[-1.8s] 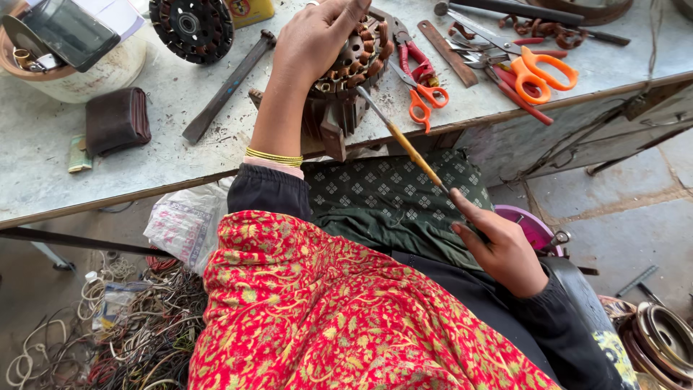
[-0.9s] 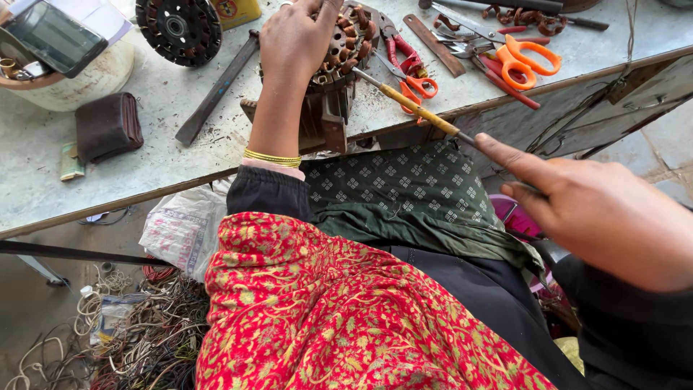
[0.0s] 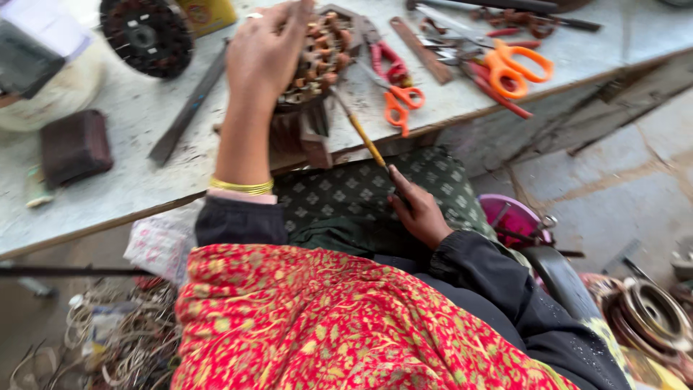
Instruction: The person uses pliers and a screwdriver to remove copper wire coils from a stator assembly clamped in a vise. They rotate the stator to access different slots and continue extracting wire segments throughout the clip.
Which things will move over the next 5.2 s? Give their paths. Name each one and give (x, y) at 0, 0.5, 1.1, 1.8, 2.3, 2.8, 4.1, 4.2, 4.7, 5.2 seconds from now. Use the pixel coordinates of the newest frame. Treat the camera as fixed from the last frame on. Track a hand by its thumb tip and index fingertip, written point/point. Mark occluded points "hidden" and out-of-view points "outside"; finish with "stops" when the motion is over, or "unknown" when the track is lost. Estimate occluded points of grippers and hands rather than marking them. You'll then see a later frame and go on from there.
stator with copper coils: (310, 56) (321, 48) (308, 55) (302, 54) (309, 57) stops
long green-handled screwdriver with yellow sleeve: (381, 163) (488, 91) (429, 69) (429, 69) (429, 69) (429, 69) (429, 69) (429, 69) (420, 60) (434, 50)
large orange-handled scissors: (496, 54) (496, 54) (496, 54) (496, 54) (496, 54) (496, 54) (514, 46) stops
small orange-handled scissors: (391, 91) (391, 91) (391, 91) (391, 91) (391, 91) (391, 91) (391, 91) (391, 91) (391, 91) (371, 93)
left hand: (306, 5)/(294, 9) (335, 52)/(311, 34) (332, 86)/(322, 76) (319, 80)/(311, 80) (226, 72)/(219, 47) (339, 87)/(325, 78) (313, 10)/(304, 9) stops
right hand: (392, 200)/(394, 168) (487, 153)/(500, 123) (490, 95)/(496, 82) (524, 69)/(529, 59) (517, 85)/(518, 75) (489, 111)/(490, 100) (515, 77)/(522, 61) (523, 71)/(530, 53) (449, 108)/(443, 91) (387, 126)/(385, 106)

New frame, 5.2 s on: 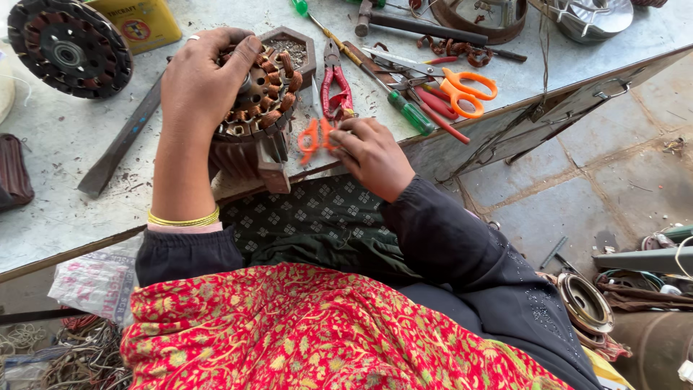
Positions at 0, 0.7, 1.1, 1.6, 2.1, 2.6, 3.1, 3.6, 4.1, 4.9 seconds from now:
large orange-handled scissors: (445, 79) (445, 79) (454, 81) (390, 88) stops
thin dark metal file: (494, 51) (494, 51) (494, 51) (494, 51) (500, 68) (519, 53) (301, 149) (296, 135) (296, 134) (315, 94)
right hand: (339, 153)/(336, 134) (381, 130)/(393, 103) (459, 99)/(475, 79) (454, 89)/(459, 72) (507, 81)/(513, 71) (516, 81)/(512, 78) (349, 179)/(326, 148) (340, 173)/(322, 141) (303, 152)/(299, 143) (319, 121)/(304, 83)

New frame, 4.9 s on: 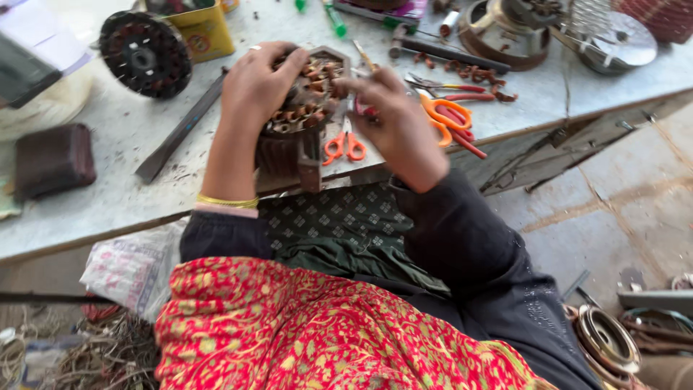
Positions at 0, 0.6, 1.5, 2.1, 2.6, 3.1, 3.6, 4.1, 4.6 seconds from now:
stator with copper coils: (301, 93) (298, 95) (299, 92) (301, 90) (304, 88) (311, 83) (312, 81) (315, 80) (298, 93)
thin dark metal file: (355, 100) (454, 88) (473, 87) stops
red-handled combination pliers: (366, 108) (366, 108) (420, 58) (419, 152) (368, 174) (349, 161) (350, 158) (364, 150) (332, 171)
right hand: (356, 123)/(348, 88) (409, 107)/(411, 99) (431, 75)/(414, 65) (435, 175)/(406, 162) (391, 192)/(360, 179) (372, 164)/(349, 168) (373, 171)/(348, 163) (365, 158)/(366, 166) (338, 192)/(327, 181)

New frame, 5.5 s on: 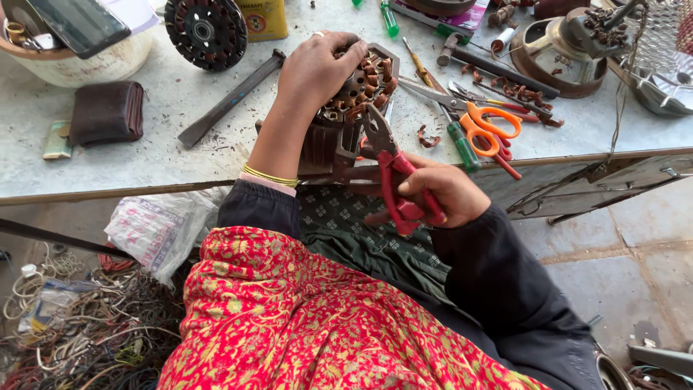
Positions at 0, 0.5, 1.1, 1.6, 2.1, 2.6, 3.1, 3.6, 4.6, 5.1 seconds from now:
large orange-handled scissors: (468, 113) (468, 113) (468, 113) (468, 113) (468, 113) (468, 113) (468, 113) (468, 113) (468, 113) (487, 117)
red-handled combination pliers: (393, 165) (402, 165) (417, 102) (452, 111) stops
copper wire coil piece: (358, 108) (370, 107) (364, 105) (359, 103) (360, 107) (469, 85) (544, 70) (536, 83) hidden hidden
left hand: (363, 45)/(354, 41) (372, 49)/(364, 45) (369, 44)/(357, 40) (386, 61)/(359, 46) (382, 62)/(359, 47) (381, 62)/(361, 48) (382, 58)/(366, 48) (383, 55)/(365, 47) (395, 135)/(386, 65) (387, 60)/(373, 35)
right hand: (404, 189)/(365, 152) (402, 182)/(382, 145) (424, 107)/(429, 93) (365, 118)/(364, 94) (364, 109)/(367, 95) (426, 46)/(422, 36) (549, 67)/(552, 62) (535, 84)/(549, 73) (478, 144)/(482, 129) (470, 146)/(484, 123)

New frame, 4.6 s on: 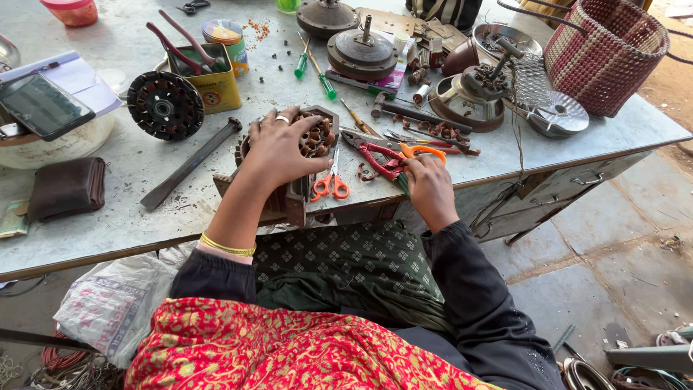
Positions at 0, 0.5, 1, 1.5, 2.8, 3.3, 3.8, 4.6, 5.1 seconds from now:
large orange-handled scissors: (404, 151) (407, 148) (414, 144) (404, 149) (384, 162) (387, 158) stops
yellow-and-red needle-nose pliers: (420, 142) (420, 142) (420, 142) (420, 142) (420, 142) (417, 139) (448, 90) (359, 208) (343, 193)
left hand: (332, 169)/(317, 116) (312, 111)/(302, 95) (309, 112)/(299, 114) (310, 117)/(297, 110) stops
right hand: (406, 171)/(407, 159) (402, 174)/(408, 154) (384, 160)/(389, 147) (364, 178)/(365, 170) (399, 173)/(404, 154) (432, 141)/(429, 135) (452, 98)/(456, 90) (369, 218)/(349, 202) (354, 212)/(341, 185)

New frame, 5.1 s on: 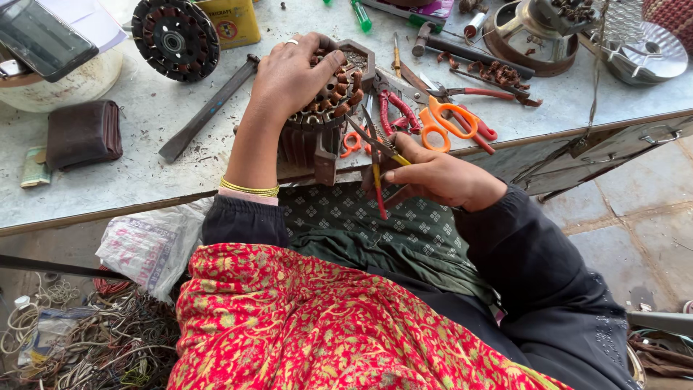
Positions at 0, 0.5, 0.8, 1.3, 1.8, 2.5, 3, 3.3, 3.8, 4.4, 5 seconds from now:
yellow-and-red needle-nose pliers: (379, 152) (377, 144) (381, 142) (375, 144) (371, 148) (372, 145) (373, 154) (376, 151) (366, 163) (367, 157) (361, 164)
right hand: (391, 175)/(377, 142) (385, 162)/(378, 128) (384, 160)/(377, 126) (377, 155)/(367, 127) (410, 177)/(355, 141) (393, 164)/(356, 151) (376, 179)/(376, 168) (382, 170)/(391, 151) (362, 181)/(361, 155) (367, 179)/(366, 159) (368, 193)/(355, 181)

